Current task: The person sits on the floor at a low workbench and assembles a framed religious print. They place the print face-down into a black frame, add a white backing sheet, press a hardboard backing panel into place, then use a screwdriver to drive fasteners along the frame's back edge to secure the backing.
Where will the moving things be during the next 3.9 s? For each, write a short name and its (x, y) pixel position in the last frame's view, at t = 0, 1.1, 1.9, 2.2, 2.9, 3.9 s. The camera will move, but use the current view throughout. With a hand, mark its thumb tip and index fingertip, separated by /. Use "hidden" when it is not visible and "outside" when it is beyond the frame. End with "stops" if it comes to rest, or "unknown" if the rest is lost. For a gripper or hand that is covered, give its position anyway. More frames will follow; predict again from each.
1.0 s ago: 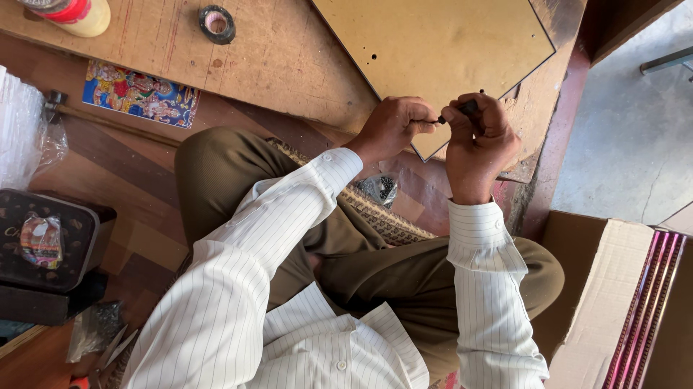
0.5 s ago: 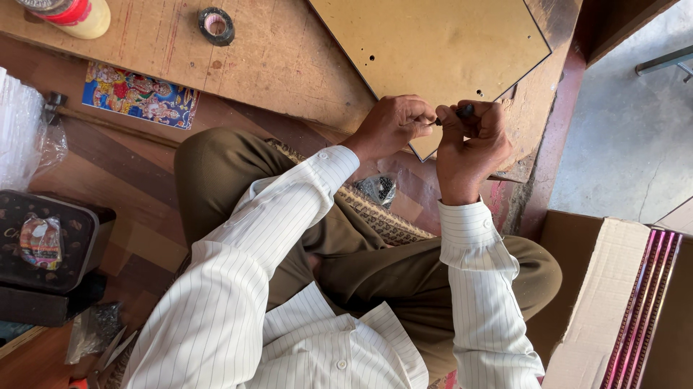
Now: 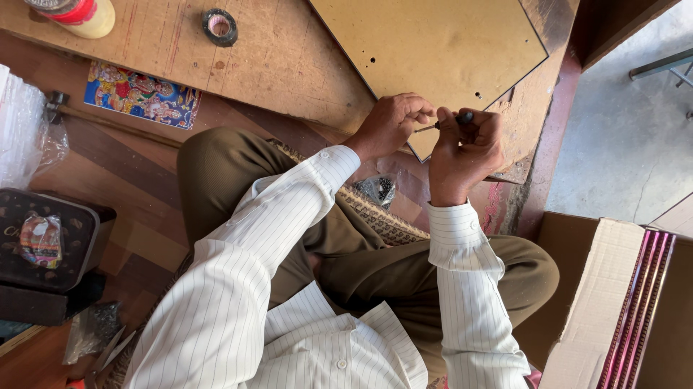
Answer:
black picture frame with tan hardboard backing: (429, 48) (423, 32) (423, 40) stops
small black-handled screwdriver: (447, 121) (493, 139) (412, 204) (414, 199) (419, 185) (421, 186)
left hand: (410, 118)/(430, 113) (328, 36)/(297, 8) (386, 131)/(401, 120) (390, 134)/(420, 118) (406, 146)/(414, 134) (410, 115)/(411, 115)
right hand: (444, 110)/(461, 120) (475, 144)/(480, 124) (384, 200)/(386, 197) (382, 192)/(385, 190) (414, 161)/(411, 163) (423, 159)/(415, 157)

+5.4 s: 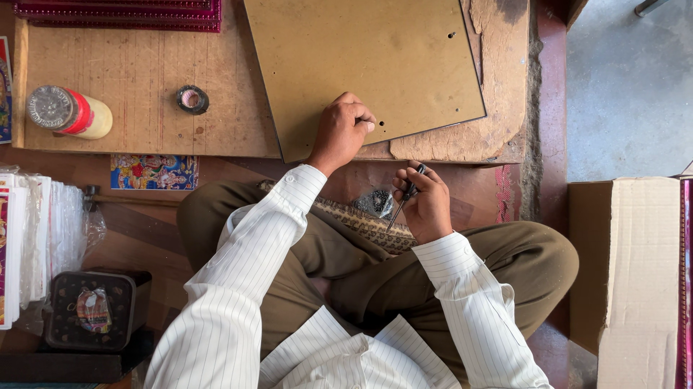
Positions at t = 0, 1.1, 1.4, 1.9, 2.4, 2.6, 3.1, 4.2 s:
small black-handled screwdriver: (407, 192) (411, 185) (410, 187) (412, 177) (443, 138) (408, 111) (411, 112) (390, 108)
right hand: (413, 170)/(412, 162) (416, 164)/(413, 156) (412, 164)/(411, 157) (411, 166)/(410, 159) (432, 140)/(444, 114) (411, 110)/(414, 89) (410, 122)/(428, 86) (393, 110)/(401, 74)

